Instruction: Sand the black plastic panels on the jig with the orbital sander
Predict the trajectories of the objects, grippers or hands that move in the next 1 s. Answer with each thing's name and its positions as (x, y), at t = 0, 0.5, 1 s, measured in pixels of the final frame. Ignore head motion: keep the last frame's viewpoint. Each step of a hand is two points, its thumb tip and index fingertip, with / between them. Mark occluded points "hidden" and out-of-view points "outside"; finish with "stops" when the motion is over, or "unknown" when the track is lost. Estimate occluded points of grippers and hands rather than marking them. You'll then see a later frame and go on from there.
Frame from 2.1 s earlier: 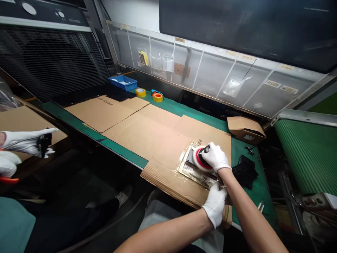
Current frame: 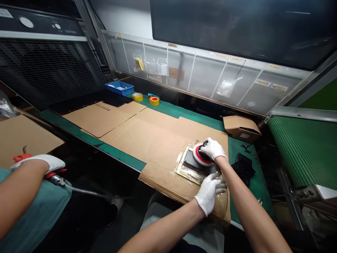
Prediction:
orbital sander with red and white pad: (203, 153) (191, 163) (198, 169)
left hand: (221, 179)/(219, 174) (217, 174)/(221, 168) (215, 165)/(221, 161)

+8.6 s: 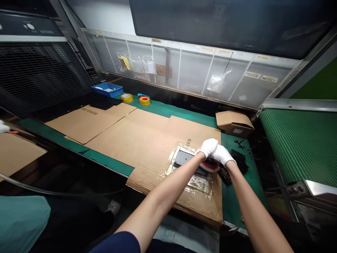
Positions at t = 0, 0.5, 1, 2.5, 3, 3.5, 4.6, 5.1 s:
orbital sander with red and white pad: (211, 164) (198, 163) (205, 160) (212, 150) stops
black plastic panel: (186, 160) (186, 160) (186, 160) (161, 145) (129, 142) (134, 144) stops
black plastic panel: hidden hidden hidden hidden hidden (229, 125) (168, 223) (178, 245)
small utility knife: hidden (250, 205) (250, 205) (250, 205) (250, 205) (250, 205) (218, 212) (212, 190)
left hand: (219, 141)/(220, 146) (214, 152)/(217, 157) (206, 146)/(209, 143) (149, 134)/(163, 136) (134, 137)/(127, 138) (197, 155)/(198, 137) (166, 207)/(173, 206) (177, 194)/(186, 211)
right hand: (206, 152)/(207, 148) (206, 165)/(207, 157) (204, 149)/(206, 143) unknown

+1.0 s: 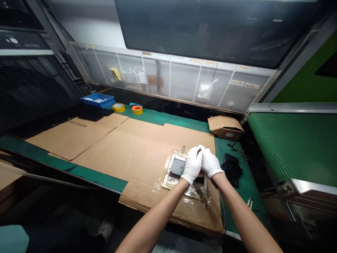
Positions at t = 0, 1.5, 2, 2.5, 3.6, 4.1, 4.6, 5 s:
orbital sander with red and white pad: (201, 167) (208, 157) stops
black plastic panel: (180, 167) (156, 156) (123, 155) (128, 156) stops
black plastic panel: hidden hidden hidden (219, 133) (166, 243) outside outside outside
small utility knife: (249, 203) (249, 203) (249, 203) (249, 203) (219, 225) (210, 200) (200, 244) outside
left hand: (201, 154)/(203, 150) (143, 147)/(157, 147) (128, 150)/(121, 151) (190, 165)/(192, 147) (163, 224)/(171, 222) (174, 208)/(185, 226) (170, 240)/(172, 232) (167, 241)/(167, 234)

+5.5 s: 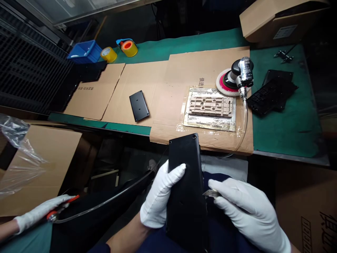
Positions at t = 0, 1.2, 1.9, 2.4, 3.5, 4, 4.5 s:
black plastic panel: (187, 192) (185, 195) (185, 195) (185, 195) (185, 192) (188, 171) (194, 157)
small utility knife: (212, 193) (209, 202) (207, 199) (208, 196) (208, 206) (227, 168) (271, 135)
left hand: (189, 163)/(190, 160) (186, 166)/(185, 165) (185, 164)/(185, 164) (186, 164)/(185, 164) (187, 164)/(183, 169) (182, 150)/(186, 152) (185, 142)/(187, 141)
right hand: (218, 199)/(210, 185) (216, 210)/(205, 195) (214, 207)/(204, 192) (215, 205)/(206, 189) (217, 214)/(206, 197) (210, 172)/(202, 172) (260, 138)/(260, 134)

